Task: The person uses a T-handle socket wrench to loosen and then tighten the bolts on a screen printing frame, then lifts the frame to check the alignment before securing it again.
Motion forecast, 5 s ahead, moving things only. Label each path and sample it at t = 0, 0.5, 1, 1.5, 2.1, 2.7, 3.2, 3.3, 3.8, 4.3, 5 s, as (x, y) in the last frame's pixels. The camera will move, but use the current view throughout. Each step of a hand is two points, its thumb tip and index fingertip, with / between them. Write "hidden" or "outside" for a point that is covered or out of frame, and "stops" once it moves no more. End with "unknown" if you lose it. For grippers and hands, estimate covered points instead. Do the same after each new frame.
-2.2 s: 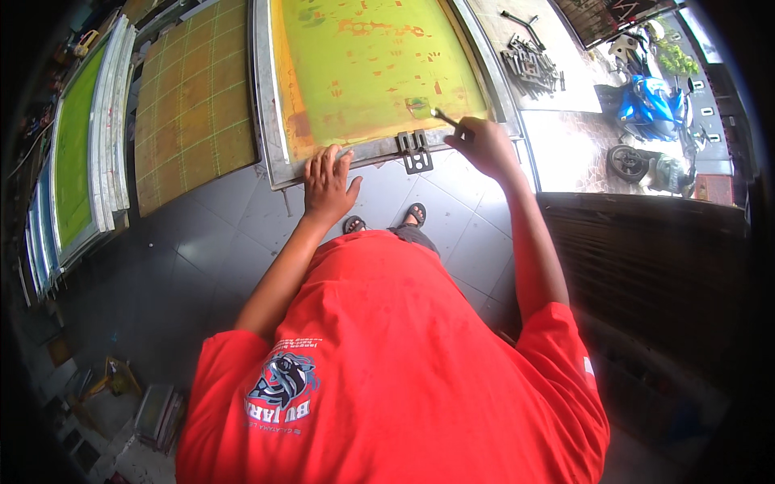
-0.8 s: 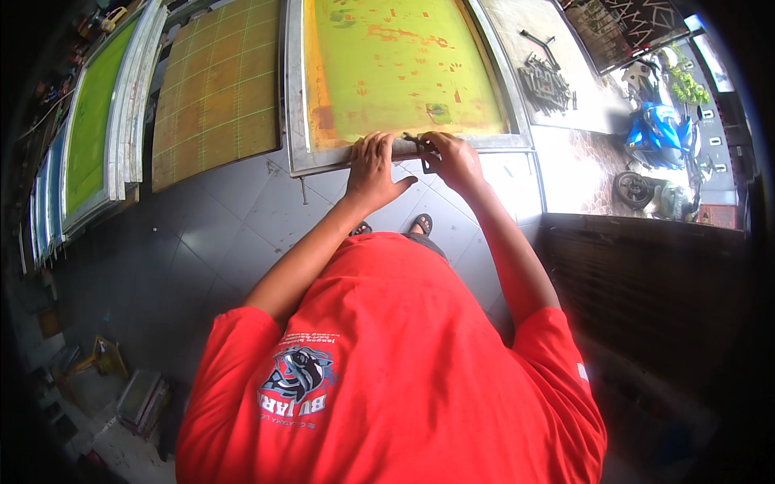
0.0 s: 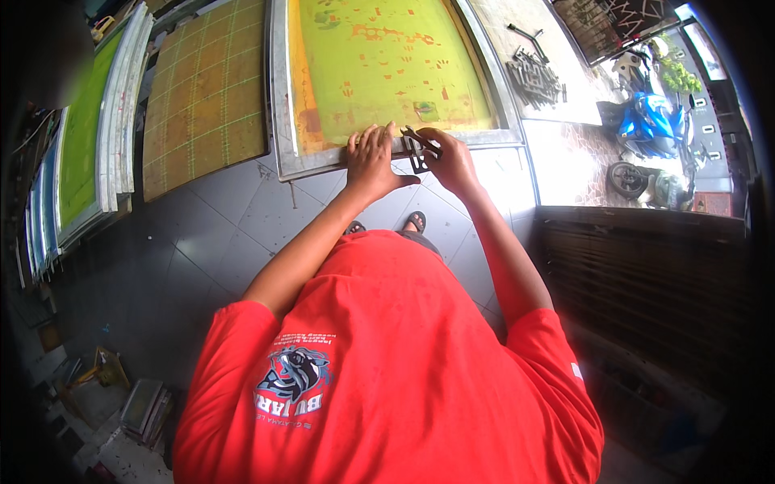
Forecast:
small open-ended wrench: (423, 142) (415, 143) (444, 138) (434, 141) (429, 144) (439, 134) (418, 142) (424, 141) (432, 141) (430, 141) (455, 147)
left hand: (414, 178)/(390, 123) (418, 174)/(399, 139) (416, 175)/(401, 130) (414, 174)/(403, 130) (415, 176)/(402, 131) (416, 175)/(402, 132) (416, 175)/(402, 134) (416, 174)/(402, 134) (416, 174)/(403, 132) stops
right hand: (419, 154)/(420, 135) (420, 154)/(417, 145) (439, 151)/(445, 139) (436, 151)/(437, 142) (436, 151)/(433, 143) (433, 149)/(439, 137) (421, 151)/(422, 140) (427, 151)/(430, 137) (435, 150)/(436, 143) (430, 153)/(428, 135) (450, 153)/(455, 149)

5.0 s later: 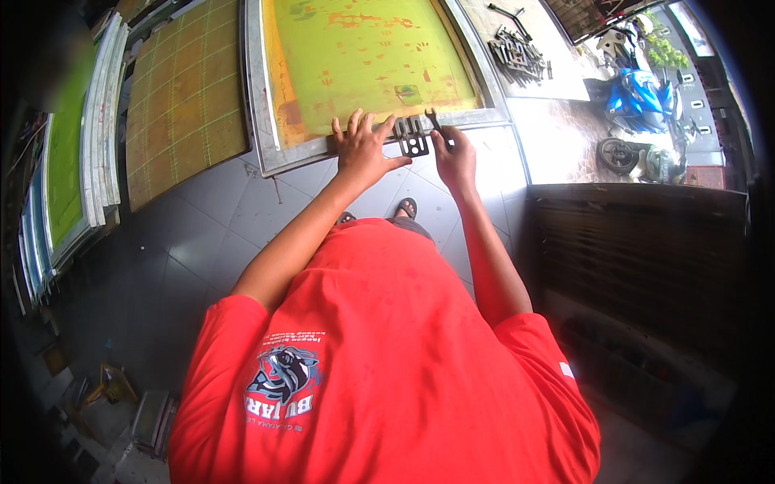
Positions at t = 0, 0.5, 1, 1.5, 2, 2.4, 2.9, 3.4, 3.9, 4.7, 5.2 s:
small open-ended wrench: (440, 129) (482, 145) (511, 129) (509, 130) (511, 125) (509, 121) (511, 126) (507, 122) (502, 112) (490, 113) (506, 119)
slotted metal bracket: (411, 137) (415, 136) (454, 131) (495, 121) (492, 122) (492, 121) (493, 123) (494, 124) (495, 126) (494, 129) (494, 123)
left hand: (407, 161)/(392, 117) (410, 162)/(397, 116) (447, 153)/(442, 110) (493, 142)/(487, 102) (493, 145)/(480, 99) (494, 146)/(482, 103) (494, 143)/(484, 104) (496, 146)/(488, 105) (492, 145)/(489, 107) (492, 145)/(486, 107) (492, 143)/(483, 103)
right hand: (436, 136)/(440, 131) (483, 151)/(482, 148) (510, 132)/(508, 129) (504, 134)/(500, 131) (503, 132)/(501, 134) (506, 127)/(503, 130) (504, 132)/(500, 133) (504, 127)/(502, 129) (503, 119)/(503, 115) (493, 121)/(493, 113) (502, 126)/(499, 129)

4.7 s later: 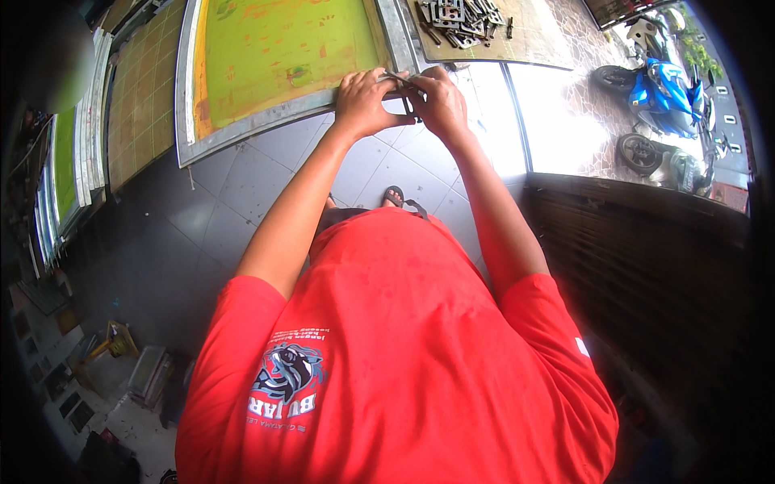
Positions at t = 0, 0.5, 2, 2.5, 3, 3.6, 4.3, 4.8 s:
small open-ended wrench: (404, 82) (436, 89) (437, 90) (430, 83) (410, 84) (404, 83) (402, 87) (441, 85)
right hand: (407, 92)/(409, 82) (428, 97)/(428, 101) (426, 98)/(431, 97) (426, 92)/(428, 84) (409, 96)/(417, 89) (413, 94)/(410, 84) (412, 96)/(411, 85) (431, 95)/(427, 98)

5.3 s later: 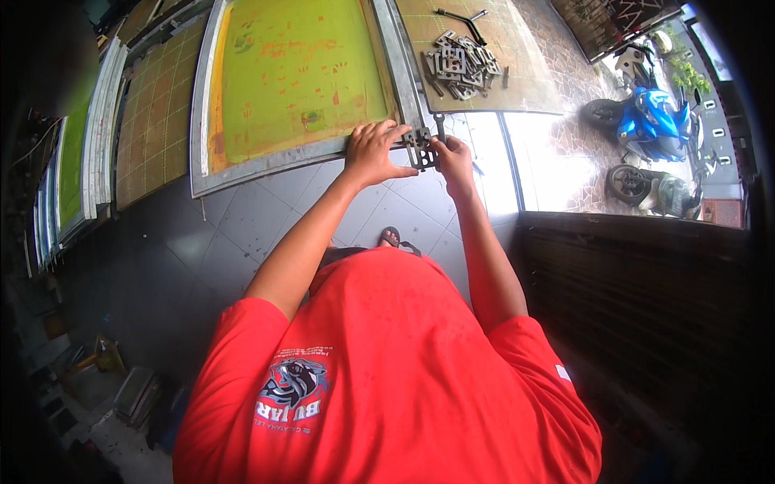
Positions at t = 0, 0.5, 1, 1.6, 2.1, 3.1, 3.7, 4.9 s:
small open-ended wrench: (441, 132) (438, 130) (450, 136) (461, 130) (459, 126) (524, 115) (353, 187) (216, 190)
slotted metal bracket: (420, 149) (419, 148) (427, 142) (435, 134) (450, 127) hidden hidden hidden
long metal bolt: (202, 209) (202, 209) (202, 209) (202, 209) (202, 209) (202, 209) (202, 209) (223, 203)
left hand: (412, 173)/(408, 128) (411, 175)/(406, 128) (397, 121)/(395, 94) (370, 194)/(382, 145) (309, 249)/(335, 218) (238, 321)/(130, 245) (209, 228)/(204, 220) (218, 197)/(225, 197)
right hand: (433, 140)/(430, 144) (432, 139)/(429, 141) (442, 140)/(438, 145) (450, 132)/(446, 133) (453, 129)/(450, 133) (477, 140)/(489, 60) (336, 199)/(332, 193) (222, 180)/(224, 180)

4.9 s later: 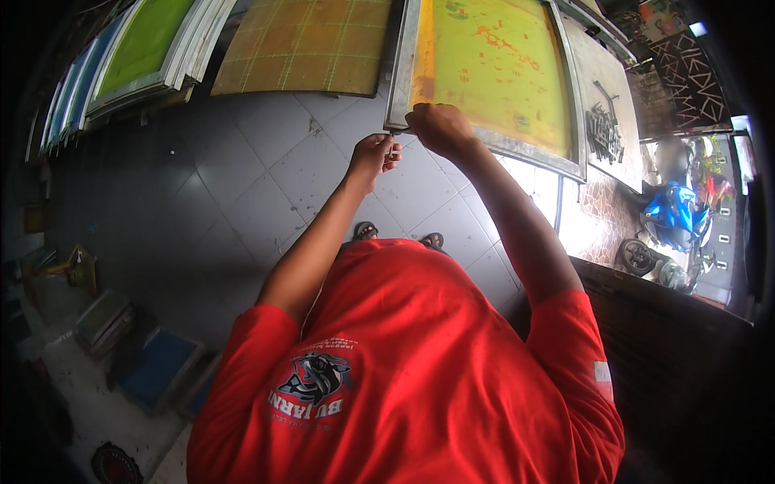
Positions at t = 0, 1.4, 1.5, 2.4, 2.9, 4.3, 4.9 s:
small open-ended wrench: (406, 131) (356, 106) (335, 97) (359, 127) (359, 131) stops
left hand: (391, 138)/(393, 142) (329, 78)/(340, 103) (318, 74)/(332, 102) (389, 115)/(379, 125) (389, 115)/(376, 126) (385, 113)/(371, 121) (384, 113)/(370, 121)
right hand: (422, 125)/(421, 126) (489, 125)/(497, 111) (489, 125)/(497, 111) (395, 137)/(383, 136) (396, 138)/(386, 139) (386, 133)/(379, 138) (386, 135)/(380, 136)

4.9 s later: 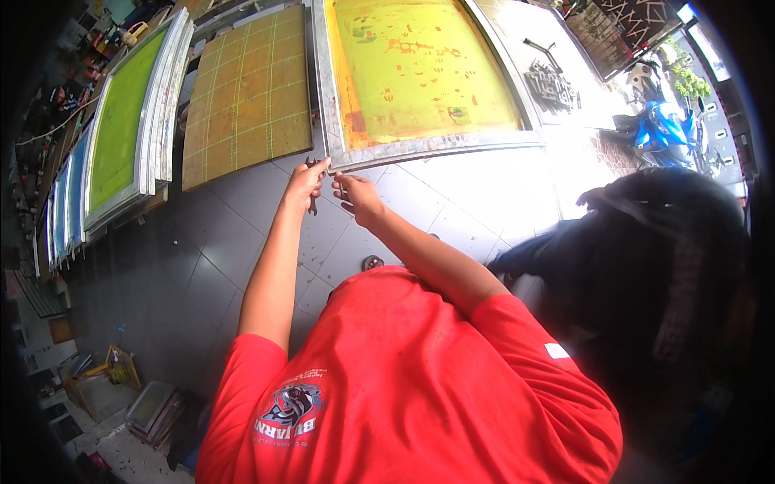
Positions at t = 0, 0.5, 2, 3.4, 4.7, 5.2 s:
right hand: (338, 178)/(334, 180) (340, 176)/(335, 182) (357, 169)/(344, 177) (343, 177)/(341, 181) (345, 180)/(339, 186) (342, 188)/(338, 197)

